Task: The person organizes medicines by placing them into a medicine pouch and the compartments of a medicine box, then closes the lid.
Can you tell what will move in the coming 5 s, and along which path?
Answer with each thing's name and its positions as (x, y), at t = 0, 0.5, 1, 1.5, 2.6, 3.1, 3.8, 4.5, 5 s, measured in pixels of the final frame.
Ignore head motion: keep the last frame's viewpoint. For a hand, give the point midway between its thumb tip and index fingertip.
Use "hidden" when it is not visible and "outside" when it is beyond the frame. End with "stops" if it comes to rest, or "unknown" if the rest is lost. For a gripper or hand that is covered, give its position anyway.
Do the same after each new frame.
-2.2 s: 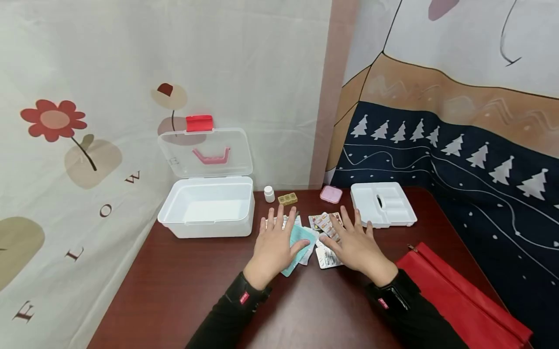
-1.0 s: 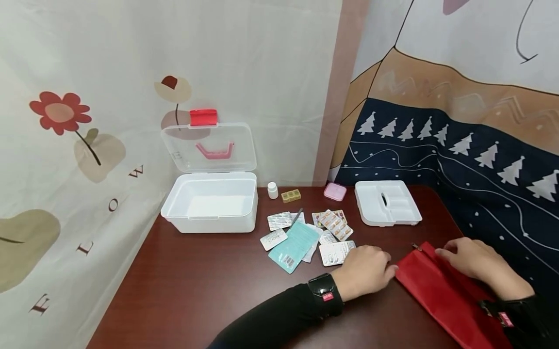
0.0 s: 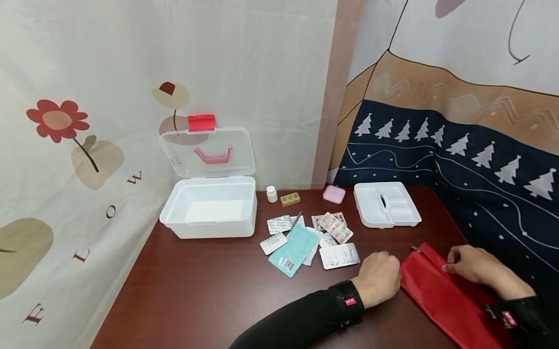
red zip pouch: (450, 299) (444, 294) (440, 280) (420, 263) (395, 262) (391, 259) (397, 259) (390, 258) (389, 257)
blister pack of red-yellow capsules: (339, 256) (339, 256) (339, 256) (339, 256) hidden hidden (347, 256) (349, 249) (346, 222)
left hand: (399, 279) (390, 259) (385, 245) (383, 257) (375, 250) (364, 250) (348, 245) (343, 254) (343, 226)
right hand: (452, 269) (454, 267) (440, 249) (404, 223) (378, 235) (400, 235) (399, 237) (396, 237) (394, 236)

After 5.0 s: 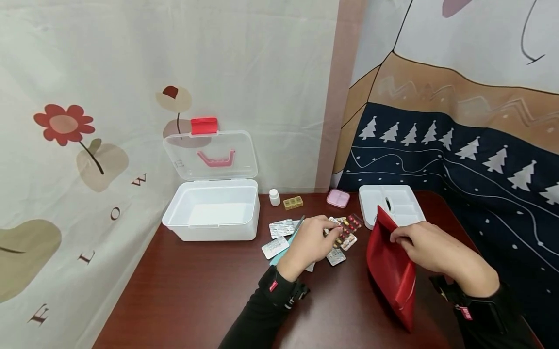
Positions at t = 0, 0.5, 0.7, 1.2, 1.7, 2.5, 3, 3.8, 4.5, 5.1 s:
blister pack of red-yellow capsules: (347, 228) (370, 250) (374, 255) (377, 260) (379, 272) (387, 277) stops
small silver blister pack of tablets: (335, 256) (335, 256) (335, 256) (335, 256) (335, 256) (335, 256) (336, 256) (345, 254) (344, 229) (361, 239)
left hand: (345, 231) (370, 250) (374, 258) (378, 262) (378, 269) (335, 235) (331, 250) (341, 254) (338, 231) (357, 239)

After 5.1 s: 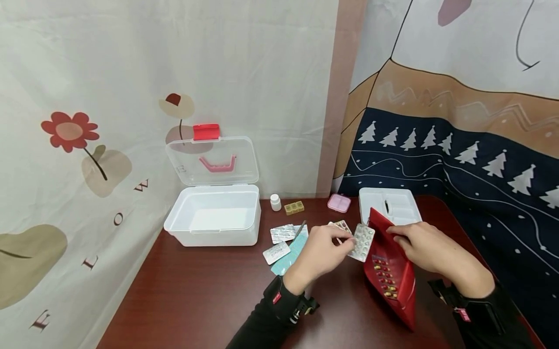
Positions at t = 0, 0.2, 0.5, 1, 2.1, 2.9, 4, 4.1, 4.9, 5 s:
small silver blister pack of tablets: (362, 242) (370, 253) (379, 265) (383, 272) (390, 279) stops
blister pack of orange-white capsules: (342, 237) (342, 237) (342, 237) (342, 237) (349, 241) (350, 242) (347, 248) (346, 247) (355, 220) (356, 219)
left hand: (358, 243) (368, 254) (379, 267) (386, 276) (345, 229) (345, 239) (341, 238) (340, 239) (345, 221) (347, 222)

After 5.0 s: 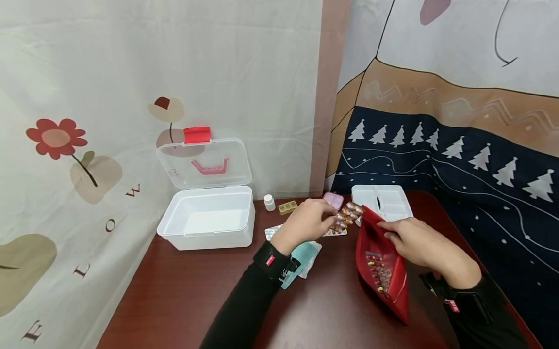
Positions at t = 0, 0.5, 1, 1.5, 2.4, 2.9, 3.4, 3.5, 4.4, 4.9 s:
red zip pouch: (383, 263) (382, 262) (382, 262) (383, 262) (381, 263) (382, 263) (380, 262) (380, 262) (368, 259) (358, 247)
blister pack of orange-white capsules: (348, 216) (351, 235) (361, 247) (368, 248) stops
patterned blister pack of red-yellow capsules: (335, 230) (335, 230) (335, 230) (335, 230) (335, 230) (335, 230) (334, 226) (333, 226) (327, 221) (325, 221)
left hand: (340, 219) (349, 236) (360, 247) (370, 251) (347, 226) (330, 223) (325, 229) (324, 230) (321, 229) (316, 224)
right hand: (383, 234) (383, 234) (381, 233) (382, 233) (382, 234) (382, 234) (381, 234) (380, 234) (369, 231) (361, 219)

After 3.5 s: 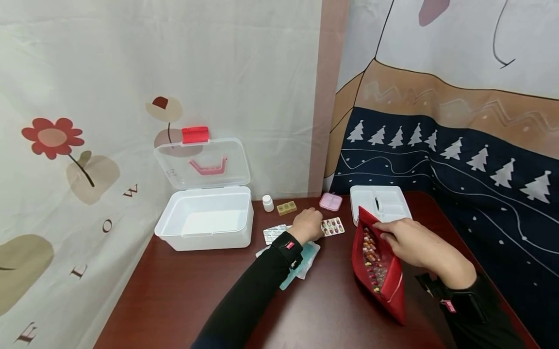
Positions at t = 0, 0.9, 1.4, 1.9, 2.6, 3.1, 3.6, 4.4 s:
red zip pouch: (378, 263) (366, 259) (357, 248) (355, 243) stops
patterned blister pack of red-yellow capsules: (332, 227) (325, 222) (324, 222) (324, 220) (328, 212) (346, 228) (351, 237) (351, 241)
left hand: (322, 231) (319, 230) (314, 225) (317, 221) (319, 215) (340, 230) (353, 242) (309, 219)
right hand: (378, 235) (367, 232) (360, 219) (357, 214) stops

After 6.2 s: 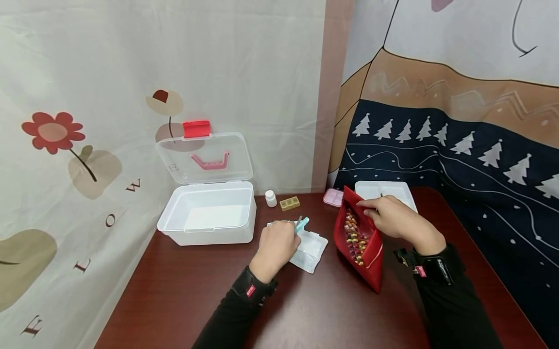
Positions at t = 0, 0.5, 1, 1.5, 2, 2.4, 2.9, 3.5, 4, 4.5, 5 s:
teal sachet: (300, 226) (300, 226) (300, 218) (318, 211) (342, 225) (349, 231) (355, 234) stops
left hand: (294, 239) (293, 224) (295, 215) (312, 209) (337, 218) (346, 223) (353, 228) (349, 228) (322, 222) (317, 250) (317, 252)

